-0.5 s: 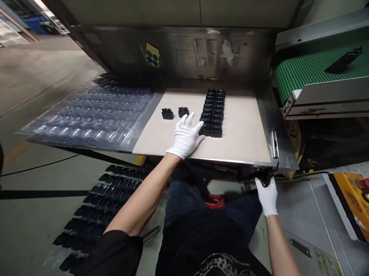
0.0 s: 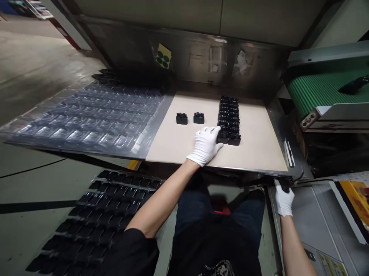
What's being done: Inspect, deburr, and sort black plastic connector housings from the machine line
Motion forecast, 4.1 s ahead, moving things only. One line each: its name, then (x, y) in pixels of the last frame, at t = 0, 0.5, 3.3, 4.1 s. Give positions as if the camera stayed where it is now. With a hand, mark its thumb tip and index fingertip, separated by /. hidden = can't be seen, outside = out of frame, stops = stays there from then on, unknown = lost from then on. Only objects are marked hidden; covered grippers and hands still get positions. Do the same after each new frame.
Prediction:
black plastic connector housing: (198, 118) (198, 118) (198, 118) (187, 186)
black air blow gun: (284, 184) (318, 209) hidden (246, 226)
left hand: (219, 142)/(218, 128) (187, 129)/(184, 121) (109, 76)/(107, 80) (192, 188)/(185, 179)
right hand: (276, 180)/(278, 181) (301, 202)/(298, 202) unknown

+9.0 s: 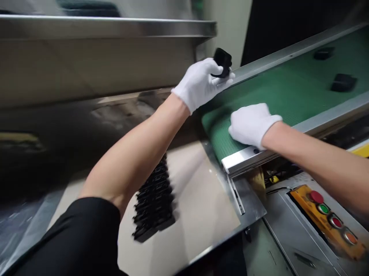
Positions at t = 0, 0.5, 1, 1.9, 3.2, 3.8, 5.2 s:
black plastic connector housing: (222, 63) outside outside outside outside outside outside
left hand: (212, 73)/(224, 71) outside outside outside outside/(179, 259) outside/(177, 265) outside

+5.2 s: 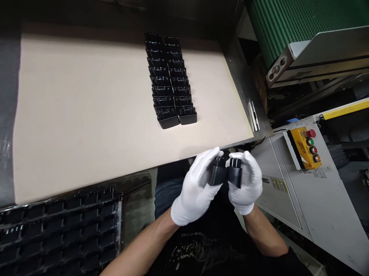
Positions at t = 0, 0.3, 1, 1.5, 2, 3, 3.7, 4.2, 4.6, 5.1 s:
black plastic connector housing: (218, 171) (206, 171) (207, 173) (208, 175) (211, 176) (204, 179) (203, 180) (203, 182) (202, 180) (203, 178)
black plastic connector housing: (234, 172) (238, 172) (234, 171) (235, 173) (239, 174) (236, 178) (235, 180) (233, 181) (231, 180) (230, 179)
left hand: (223, 178)/(219, 149) (216, 174)/(202, 142) (221, 178)/(201, 144) (214, 178)/(200, 166) (216, 178)/(198, 180) (214, 180)/(192, 166) (213, 181)/(193, 164) (215, 182)/(193, 164) (214, 182)/(192, 161) (215, 183)/(195, 158)
right hand: (227, 174)/(247, 153) (224, 170)/(248, 142) (221, 169)/(236, 144) (219, 173)/(238, 147) (226, 174)/(244, 149) (224, 176)/(241, 150) (223, 178)/(241, 153) (223, 178)/(242, 154) (221, 178)/(241, 153) (223, 176)/(237, 151)

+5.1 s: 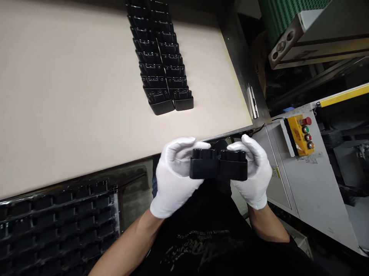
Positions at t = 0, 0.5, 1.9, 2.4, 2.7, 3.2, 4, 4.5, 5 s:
black plastic connector housing: (204, 164) (207, 167) (170, 144) (166, 130) (163, 146) (167, 158) (172, 159) (169, 124) (170, 124)
black plastic connector housing: (233, 165) (223, 166) (214, 130) (196, 120) (192, 134) (192, 140) (199, 149) (203, 121) (190, 119)
left hand: (216, 169)/(195, 144) (209, 165)/(204, 148) (183, 151)/(177, 131) (164, 124)/(169, 119) (184, 155)/(183, 130) (182, 161)/(178, 142) (190, 162)/(186, 145) (177, 126)/(172, 109) (174, 127)/(172, 103)
right hand: (224, 162)/(241, 135) (223, 161)/(220, 138) (218, 137)/(207, 116) (203, 119)/(192, 108) (197, 123)/(190, 125) (202, 127)/(184, 143) (209, 141)/(196, 138) (198, 108)/(194, 103) (192, 120)/(178, 107)

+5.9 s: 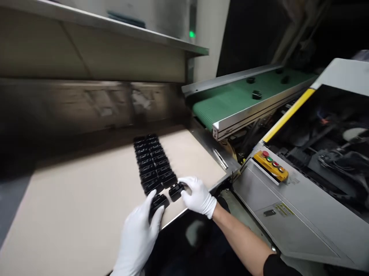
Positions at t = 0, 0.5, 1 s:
right hand: (184, 191)/(178, 181) (173, 189)/(175, 177) (186, 189)/(183, 181)

